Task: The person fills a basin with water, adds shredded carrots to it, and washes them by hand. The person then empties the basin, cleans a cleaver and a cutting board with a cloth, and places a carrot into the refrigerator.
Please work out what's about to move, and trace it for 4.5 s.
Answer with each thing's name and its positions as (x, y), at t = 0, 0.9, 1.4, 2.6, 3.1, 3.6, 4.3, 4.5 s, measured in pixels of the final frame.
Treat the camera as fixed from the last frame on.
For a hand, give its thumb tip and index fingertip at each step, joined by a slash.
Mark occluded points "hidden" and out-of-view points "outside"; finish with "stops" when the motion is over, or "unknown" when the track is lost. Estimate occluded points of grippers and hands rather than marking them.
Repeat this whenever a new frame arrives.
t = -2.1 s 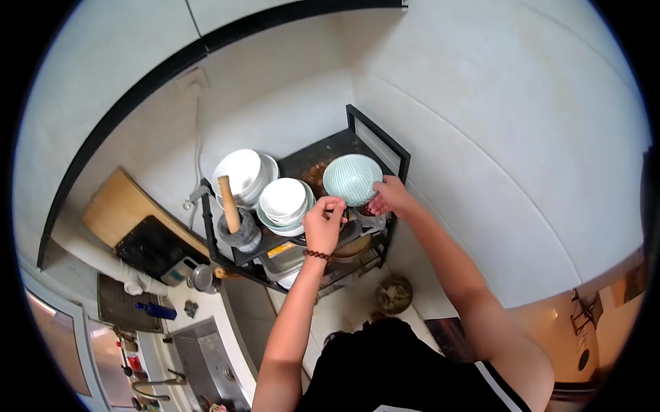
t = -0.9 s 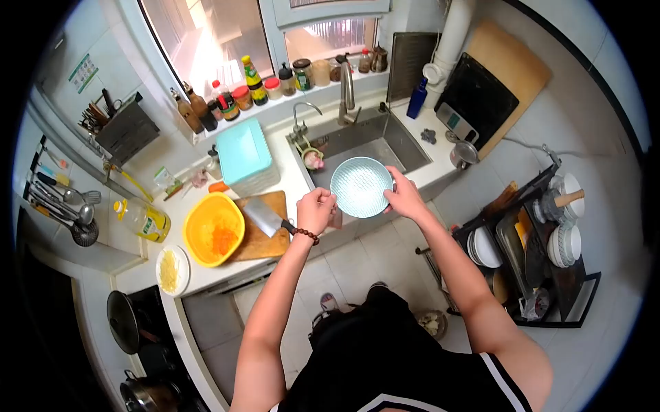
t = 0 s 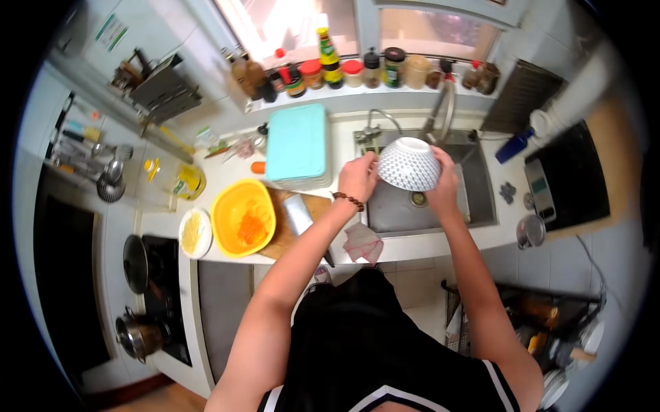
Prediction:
light blue patterned bowl: (408, 165) (204, 175) (214, 177) (217, 182) stops
handful of shredded carrots: (251, 228) (251, 228) (251, 228) (251, 228) (248, 227) (250, 231) (233, 220) (230, 219)
left hand: (374, 164)/(375, 158) (235, 221)/(237, 220) (229, 227)/(232, 224) (236, 211)/(236, 198) (243, 216)/(243, 207) (245, 218)/(249, 222) (231, 202)/(241, 202) (231, 203)/(240, 202)
right hand: (425, 166)/(437, 150) (214, 174)/(215, 166) (221, 172)/(224, 169) (224, 182)/(224, 177) (248, 218)/(250, 210) (244, 222)/(251, 222) (227, 209)/(229, 205) (228, 210)/(226, 204)

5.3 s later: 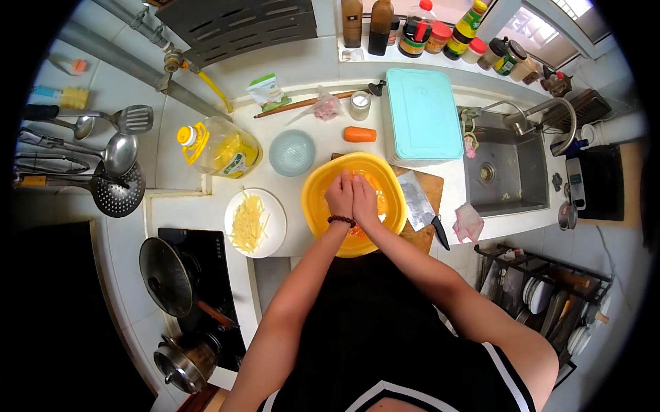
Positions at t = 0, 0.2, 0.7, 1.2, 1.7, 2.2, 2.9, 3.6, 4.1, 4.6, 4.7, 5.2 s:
handful of shredded carrots: (353, 179) (353, 184) (356, 176) (311, 138) (293, 152) (293, 160) stops
left hand: (344, 169)/(349, 180) (348, 172)/(351, 181) (349, 169)/(354, 178) (298, 131)/(308, 141) (273, 133)/(285, 137) (282, 145)/(285, 141) (281, 146)/(282, 147) (284, 144)/(280, 148) (287, 154)/(283, 151) (282, 162)/(278, 156) (278, 163)/(274, 159) (276, 151)/(273, 142)
right hand: (357, 174)/(348, 174) (356, 181)/(350, 181) (362, 177)/(354, 175) (311, 137)/(305, 134) (289, 132)/(287, 131) (290, 140)/(288, 139) (297, 144)/(290, 135) (291, 144)/(290, 138) (294, 151)/(291, 143) (286, 149)/(283, 147) (285, 146)/(281, 145) (290, 108)/(287, 118)

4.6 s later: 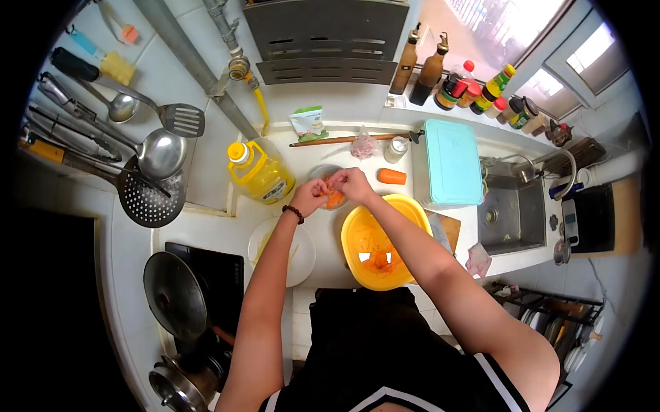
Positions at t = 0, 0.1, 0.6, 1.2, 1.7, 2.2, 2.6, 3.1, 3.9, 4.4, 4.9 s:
handful of shredded carrots: (379, 262) (379, 262) (379, 262) (379, 262) (379, 262) (388, 259) (387, 262) (384, 267) (402, 238) (399, 239) (396, 240)
left hand: (327, 195)/(324, 189) (323, 196)/(319, 191) (329, 184)/(328, 175) (320, 183)/(319, 182) (384, 221)/(387, 215) (378, 244)/(378, 242) (377, 253)/(378, 250) (374, 254)/(377, 253) (392, 228)/(392, 227) stops
right hand: (335, 183)/(331, 181) (333, 181)/(329, 178) (350, 146)/(337, 153) (387, 185)/(381, 185) (397, 229)/(394, 218) (399, 249)/(397, 242) (392, 260)/(391, 255) (387, 258)/(385, 254) (401, 230)/(401, 225) (398, 231)/(399, 227) (394, 231)/(395, 225)

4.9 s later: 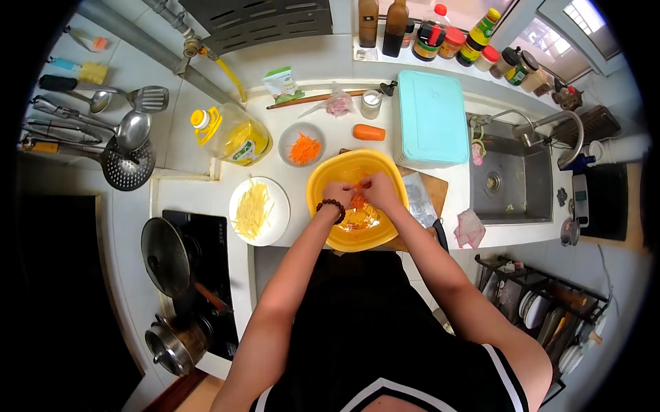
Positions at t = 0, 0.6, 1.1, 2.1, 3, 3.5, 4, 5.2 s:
handful of shredded carrots: (358, 197) (287, 121) (284, 135) hidden hidden hidden hidden hidden
left hand: (357, 187)/(358, 186) (292, 121)/(292, 118) (290, 130)/(292, 125) (347, 195)/(346, 186) (349, 186)/(352, 179) (350, 200)/(354, 196) (355, 209)/(356, 210) (350, 220)/(353, 218)
right hand: (359, 188)/(361, 182) (295, 121)/(297, 113) (308, 128)/(301, 122) (369, 182)/(362, 168) (367, 187)/(363, 181) (371, 201)/(367, 197) (367, 212)/(365, 208) (362, 221)/(361, 217)

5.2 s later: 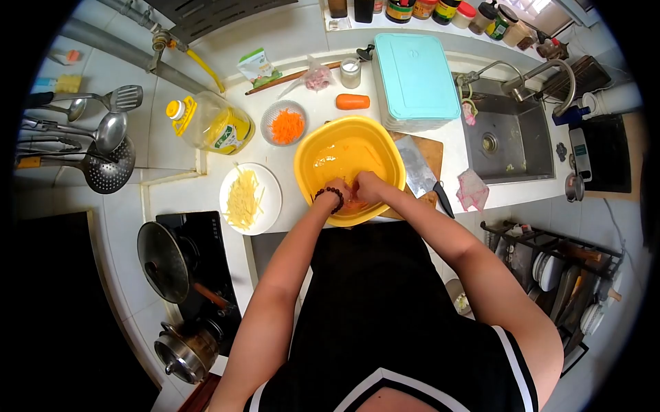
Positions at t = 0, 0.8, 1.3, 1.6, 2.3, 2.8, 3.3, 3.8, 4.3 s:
left hand: (345, 194)/(348, 192) (344, 179)/(343, 177) (330, 152)/(332, 150) (277, 109)/(279, 106) (269, 115)/(273, 111) (280, 124)/(281, 117) (335, 170)/(337, 162) (346, 197)/(348, 192) (351, 210)/(353, 204)
right hand: (357, 192)/(356, 189) (346, 180)/(349, 176) (334, 154)/(339, 149) (281, 108)/(282, 104) (287, 112)/(279, 102) (310, 111)/(309, 100) (360, 161)/(356, 153) (366, 197)/(360, 195) (370, 201)/(361, 199)

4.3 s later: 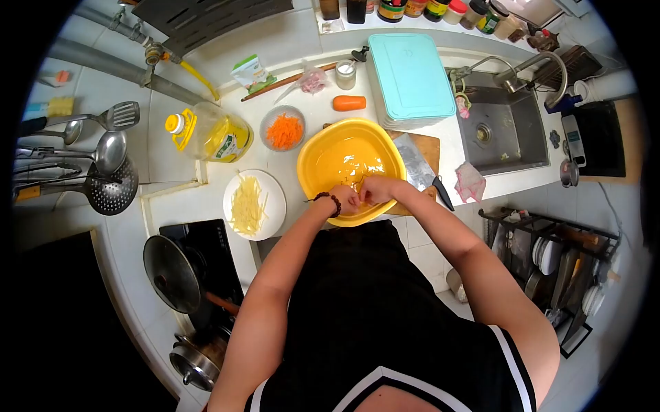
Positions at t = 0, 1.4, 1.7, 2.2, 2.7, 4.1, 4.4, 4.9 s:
left hand: (355, 209)/(356, 203) (345, 176)/(345, 170) (350, 192)/(348, 189) (342, 203)/(341, 197) (346, 184)/(343, 180) (265, 127)/(269, 119) (266, 124)/(268, 117) (299, 136)/(300, 132)
right hand: (372, 200)/(364, 198) (358, 178)/(353, 174) (356, 194)/(351, 192) (348, 200)/(351, 196) (346, 184)/(346, 180) (288, 124)/(279, 117) (289, 119)/(285, 105) (344, 137)/(345, 124)

